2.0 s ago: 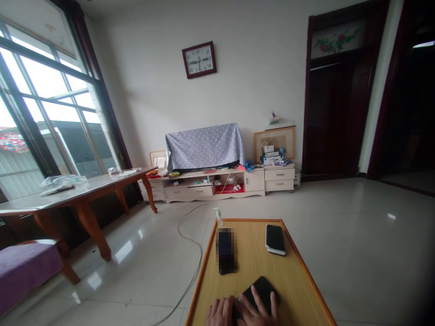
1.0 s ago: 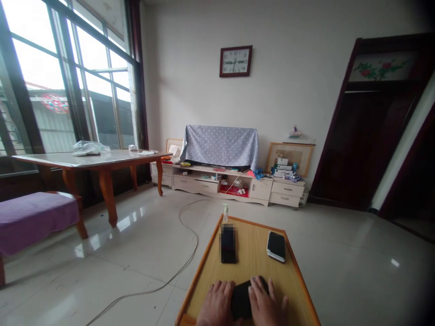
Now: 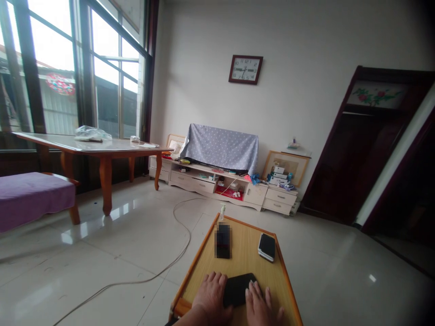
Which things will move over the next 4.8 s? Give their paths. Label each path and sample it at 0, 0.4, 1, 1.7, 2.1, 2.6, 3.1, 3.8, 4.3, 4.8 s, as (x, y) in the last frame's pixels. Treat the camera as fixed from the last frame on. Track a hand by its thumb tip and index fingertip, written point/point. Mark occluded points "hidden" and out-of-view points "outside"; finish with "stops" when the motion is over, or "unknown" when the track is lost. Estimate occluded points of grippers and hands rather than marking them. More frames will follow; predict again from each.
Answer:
left hand: (232, 311)/(228, 285) (233, 311)/(228, 285) (233, 305)/(230, 281) (237, 301)/(232, 276) (236, 301)/(232, 277) (234, 302)/(232, 277) (236, 302)/(233, 277) (232, 297)/(230, 276) (232, 294)/(231, 276) (231, 292)/(231, 276)
right hand: (244, 293)/(246, 284) (250, 296)/(250, 288) (254, 297)/(255, 288) (243, 297)/(239, 288) (243, 295)/(241, 287) (244, 292)/(244, 285) (244, 289)/(244, 282) (247, 286)/(245, 279) (244, 285)/(242, 277) (244, 284)/(241, 276)

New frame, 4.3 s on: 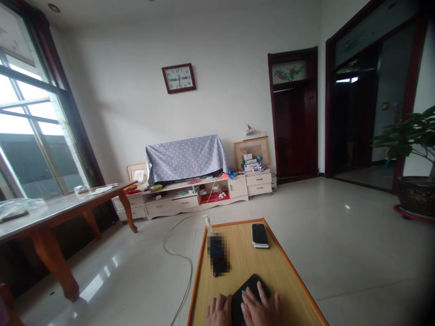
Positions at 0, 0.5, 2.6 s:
right hand: (245, 302)/(242, 292) (244, 300)/(241, 292) (247, 289)/(244, 280)

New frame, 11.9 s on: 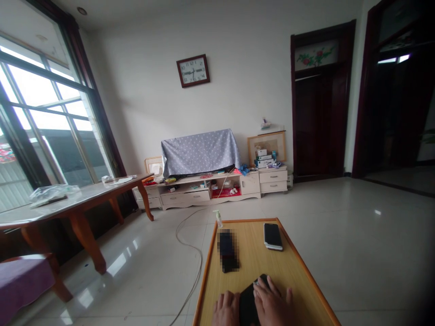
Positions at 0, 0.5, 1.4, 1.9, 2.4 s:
black smartphone: (258, 301) (257, 300) (261, 304) (262, 297) (265, 292)
left hand: (241, 316)/(240, 297) (247, 321)/(241, 297) outside/(244, 301) outside/(246, 298) (256, 325)/(247, 286)
right hand: (257, 294)/(251, 287) (252, 296)/(246, 287) outside/(268, 309) outside/(270, 305) (288, 325)/(270, 309)

